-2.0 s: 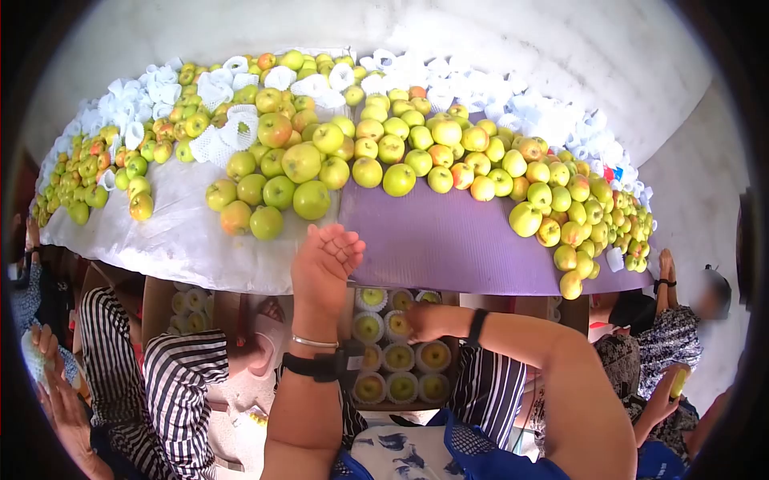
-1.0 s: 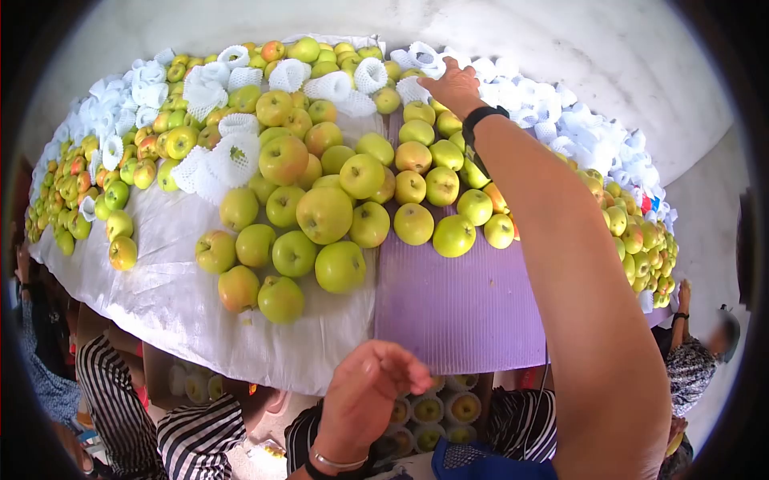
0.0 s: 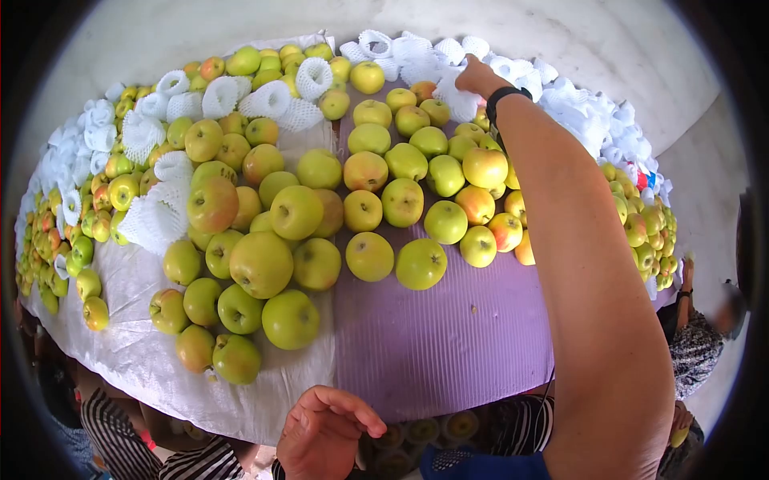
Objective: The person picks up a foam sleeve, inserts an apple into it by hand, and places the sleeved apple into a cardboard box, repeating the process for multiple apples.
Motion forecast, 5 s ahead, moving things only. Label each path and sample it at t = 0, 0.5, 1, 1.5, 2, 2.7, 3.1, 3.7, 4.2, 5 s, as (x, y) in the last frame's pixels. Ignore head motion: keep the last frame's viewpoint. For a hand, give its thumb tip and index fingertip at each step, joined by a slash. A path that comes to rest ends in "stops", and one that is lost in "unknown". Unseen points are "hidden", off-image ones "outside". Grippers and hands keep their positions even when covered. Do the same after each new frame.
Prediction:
white foam net sleeve: (458, 92) (462, 110) (455, 178) (438, 228) (512, 263) (503, 347) (496, 382) (484, 389) (495, 405) (471, 410)
white foam net sleeve: hidden hidden (431, 181) (412, 230) (448, 261) (425, 316) stops
white foam net sleeve: hidden hidden (408, 170) (378, 239) (379, 225) stops
left hand: (296, 417)/(346, 407) (305, 412)/(354, 403) (334, 427)/(366, 429) (348, 415)/(369, 410) (367, 409)/(377, 382) (404, 386)/(411, 355) (462, 402)/(471, 391) (474, 405)/(470, 396) (460, 408)/(487, 388) (470, 427)/(478, 392)
right hand: (459, 83)/(469, 60) (457, 98)/(453, 77) (445, 183)/(428, 126) (440, 238)/(443, 200) (527, 267)/(506, 255) (524, 352)/(493, 333) (511, 396)/(490, 359) (493, 381)/(495, 362) (532, 392)/(519, 391) (455, 443)/(464, 386)

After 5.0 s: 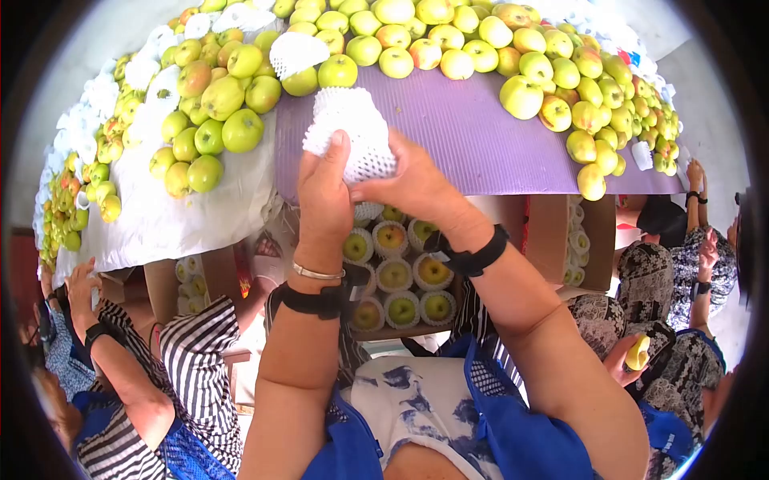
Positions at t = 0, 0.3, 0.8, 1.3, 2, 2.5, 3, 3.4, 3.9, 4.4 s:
white foam net sleeve: (352, 140) (347, 149) (346, 163) (332, 188) (333, 210) (349, 152) (353, 157) (277, 150) (153, 198) (134, 225)
left hand: (334, 135)/(348, 113) (334, 139)/(351, 115) (346, 161)/(348, 130) (303, 164)/(335, 178) (240, 178)/(294, 201) (281, 153)/(309, 122) (303, 158)/(323, 145) (235, 173)/(247, 155) (147, 238)/(151, 218) (137, 258)/(139, 245)
right hand: (352, 191)/(357, 134) (361, 181)/(367, 122) (358, 210)/(351, 183) (340, 216)/(336, 198) (332, 221)/(335, 198) (380, 154)/(376, 135) (386, 159)/(385, 136) (391, 146)/(393, 141) (388, 88)/(394, 84) (223, 143)/(242, 107)

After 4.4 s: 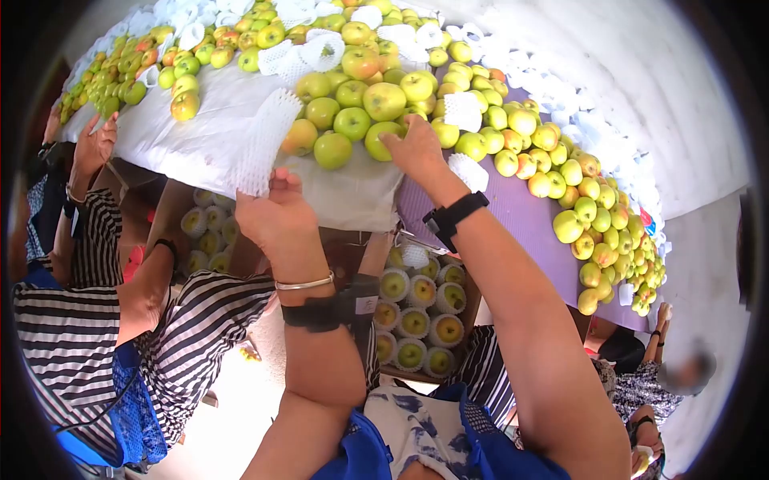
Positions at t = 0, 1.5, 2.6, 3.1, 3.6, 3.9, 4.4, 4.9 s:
large green apple: (382, 140) (526, 214) (505, 215) (504, 206) (502, 204) (501, 212) (498, 204) (492, 197)
white foam net sleeve: (264, 142) (460, 172) (499, 193) (519, 193) (515, 191) (519, 200) (519, 196) (518, 193)
left hand: (239, 176)/(254, 164) (463, 168)/(449, 169) (500, 197)/(498, 189) (507, 212)/(506, 207) (511, 222)/(508, 187) (508, 223)/(507, 186) (502, 208)/(496, 180) (500, 204)/(489, 171)
right hand: (380, 140)/(407, 124) (545, 251)/(530, 193) (517, 240)/(517, 196) (500, 220)/(537, 191) (502, 223)/(543, 193) (526, 214)/(537, 194) (524, 221)/(542, 195) (508, 221)/(536, 202)

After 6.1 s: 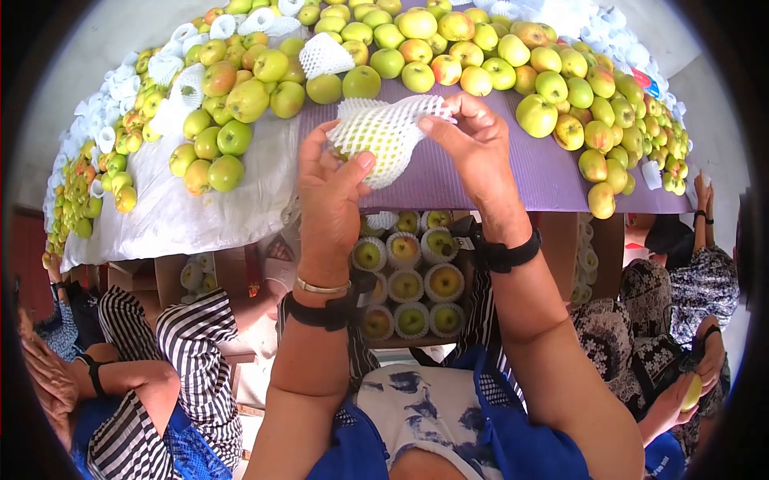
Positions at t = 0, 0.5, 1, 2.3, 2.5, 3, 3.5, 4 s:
large green apple: (371, 150) (379, 157) (381, 156) (340, 131) (341, 137) (382, 153) (404, 174) (391, 151)
white foam net sleeve: (383, 139) (390, 147) (389, 148) (337, 137) (339, 145) (377, 154) (400, 170) (390, 159)
left hand: (367, 154)/(340, 120) (362, 151)/(354, 126) (365, 149)/(358, 125) (301, 152)/(332, 119) (289, 156)/(324, 115) (329, 154)/(357, 118) (343, 161)/(377, 125) (348, 146)/(385, 121)
right hand: (421, 119)/(428, 117) (407, 125)/(412, 122) (410, 128)/(409, 118) (348, 196)/(345, 179) (372, 164)/(382, 155) (398, 130)/(398, 104) (430, 107)/(416, 115) (434, 110)/(431, 131)

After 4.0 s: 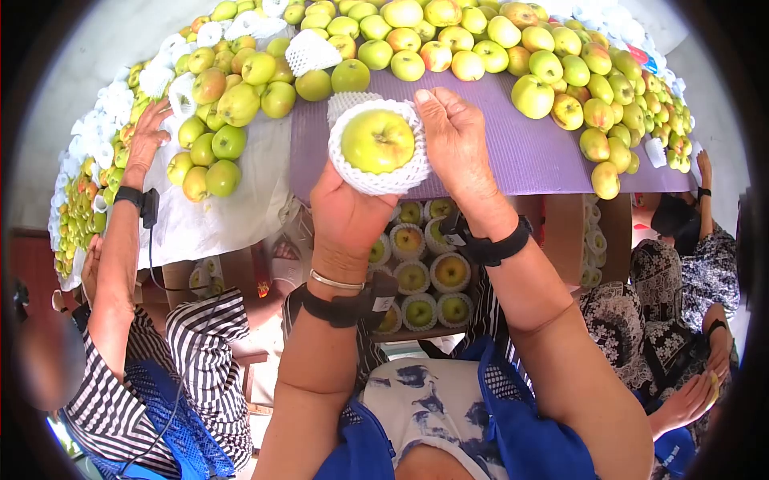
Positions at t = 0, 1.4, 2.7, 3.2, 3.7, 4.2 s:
large green apple: (379, 143) (371, 155) (439, 228) (403, 183) (401, 196) (399, 196)
white foam net sleeve: (379, 151) (354, 161) (430, 240) (396, 189) (396, 207) (394, 204)
left hand: (335, 142)/(371, 112) (267, 159)/(346, 134) (381, 218)/(379, 209) (387, 233)/(383, 220) (387, 230)/(385, 224) (399, 245)/(400, 238)
right hand: (419, 97)/(418, 119) (358, 191)/(343, 118) (429, 248)/(419, 219) (398, 181)/(404, 172) (384, 214)/(387, 191) (388, 204)/(394, 191)

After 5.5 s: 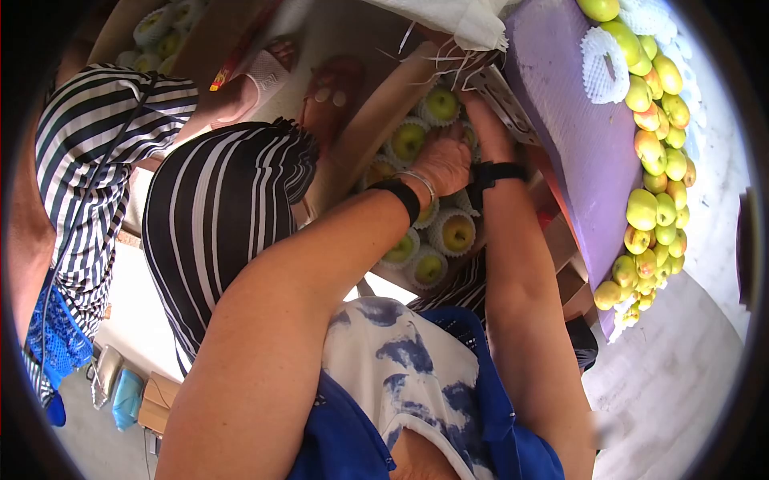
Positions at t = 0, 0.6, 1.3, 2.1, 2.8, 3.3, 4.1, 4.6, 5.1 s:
large green apple: (470, 127) (467, 134) (467, 138) (466, 144) hidden hidden hidden hidden hidden
white foam net sleeve: (604, 66) (604, 66) (604, 66) (604, 66) (600, 71) (596, 102) (629, 158) (606, 134) (605, 128)
left hand: (461, 158)/(459, 143) (463, 162)/(462, 140) (460, 158)/(469, 133) (481, 203)/(469, 197) (639, 119)/(636, 134) (639, 123)/(625, 79) (679, 149)/(685, 162) (680, 176)/(684, 145) (688, 175)/(687, 165)
right hand: (456, 85)/(477, 71) (464, 88)/(471, 80) (492, 111)/(501, 111) (489, 157)/(495, 146) (642, 103)/(653, 95) (642, 144)/(648, 132) (669, 207)/(672, 179) (653, 181)/(641, 164) (601, 202)/(595, 162)

